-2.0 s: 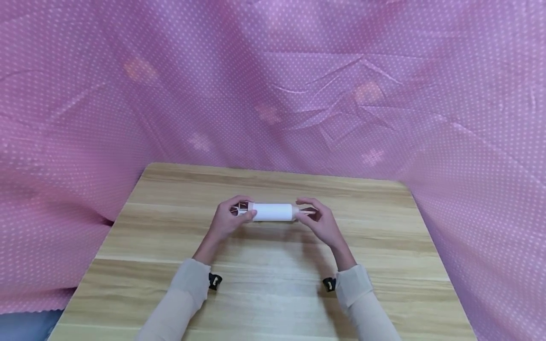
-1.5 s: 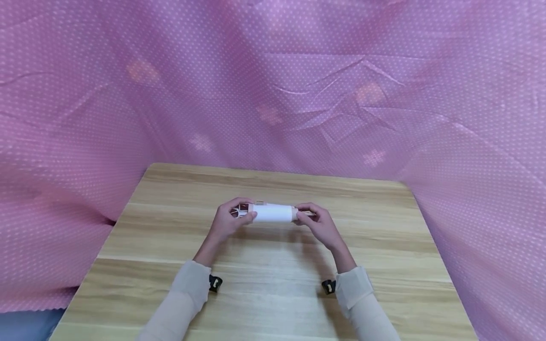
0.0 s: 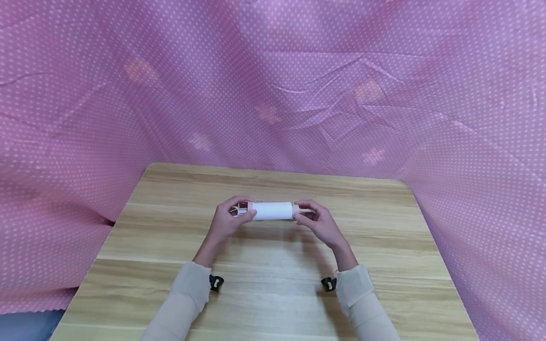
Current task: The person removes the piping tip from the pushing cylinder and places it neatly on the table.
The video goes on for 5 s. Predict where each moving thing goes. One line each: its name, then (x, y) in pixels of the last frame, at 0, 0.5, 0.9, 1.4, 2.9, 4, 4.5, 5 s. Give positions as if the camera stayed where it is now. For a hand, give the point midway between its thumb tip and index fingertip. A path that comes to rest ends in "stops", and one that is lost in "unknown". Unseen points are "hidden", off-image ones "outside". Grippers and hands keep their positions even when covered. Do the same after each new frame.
white piping cylinder with pink plunger: (270, 210) (270, 211) (268, 209) (267, 211) (254, 227) (249, 227) (249, 228) (244, 224)
long thin pink piping tip: (306, 210) (307, 211) (306, 208) (306, 208) (314, 214) (316, 217) (315, 215) (317, 212)
pink screw ring: (296, 210) (297, 211) (295, 208) (296, 208) (303, 213) (305, 216) (305, 214) (307, 211)
left hand: (250, 206) (251, 207) (250, 205) (248, 205) (232, 219) (230, 222) (231, 222) (230, 215)
right hand: (291, 211) (292, 209) (292, 206) (291, 209) (301, 213) (302, 215) (301, 214) (304, 210)

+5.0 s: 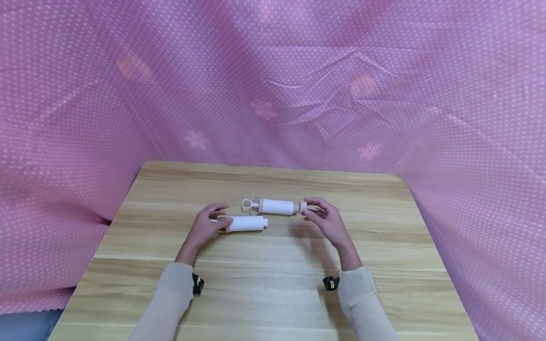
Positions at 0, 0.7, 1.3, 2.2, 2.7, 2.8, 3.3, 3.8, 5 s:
long thin pink piping tip: (313, 207) (308, 206) (301, 208) (289, 215) stops
pink screw ring: (304, 207) (299, 205) (291, 206) (280, 213) stops
left hand: (227, 212) (243, 203) (258, 201) (272, 209) stops
right hand: (301, 206) (295, 205) (289, 207) (277, 214) (276, 215) (276, 215) (276, 215) (281, 214) (288, 214)

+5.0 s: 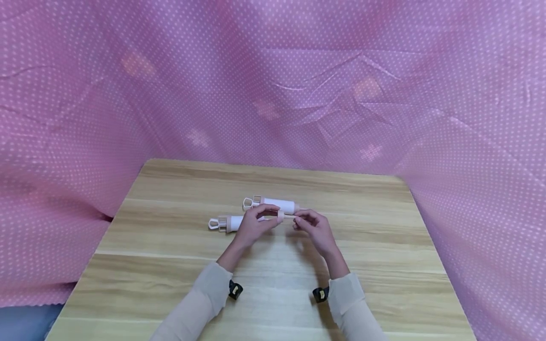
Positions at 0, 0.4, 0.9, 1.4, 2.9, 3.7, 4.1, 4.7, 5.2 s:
long thin pink piping tip: (291, 216) (291, 217) (291, 218) (291, 217) (280, 218) (283, 217) (286, 218) (291, 219) (296, 221)
pink screw ring: (281, 215) (281, 216) (283, 217) (285, 216) (286, 217) (290, 216) (298, 221) (310, 222) (315, 222)
left hand: (276, 214) (276, 215) (278, 217) (279, 216) (280, 216) (283, 217) (282, 217) (283, 218) (289, 220)
right hand: (291, 217) (293, 217) (291, 217) (289, 218) (284, 216) (288, 216) (294, 219) (307, 222) (312, 221)

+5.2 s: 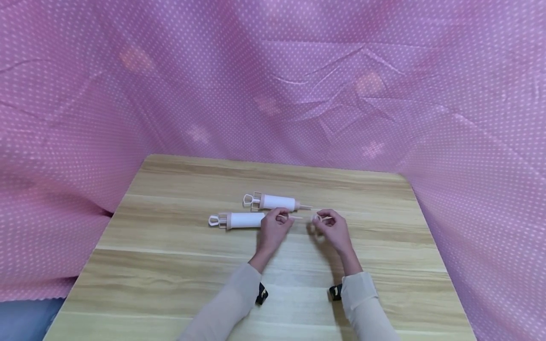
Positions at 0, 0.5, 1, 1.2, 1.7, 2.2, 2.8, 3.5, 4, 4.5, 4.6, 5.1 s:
left hand: (288, 215) (294, 219) (294, 219) (294, 219) (294, 221) (294, 220) (286, 210) (257, 198) (255, 193) (258, 195) (259, 196) (262, 197)
right hand: (312, 217) (316, 215) (316, 219) (315, 219) (314, 221) (314, 221) (316, 211) (306, 202) (298, 199) (294, 200) stops

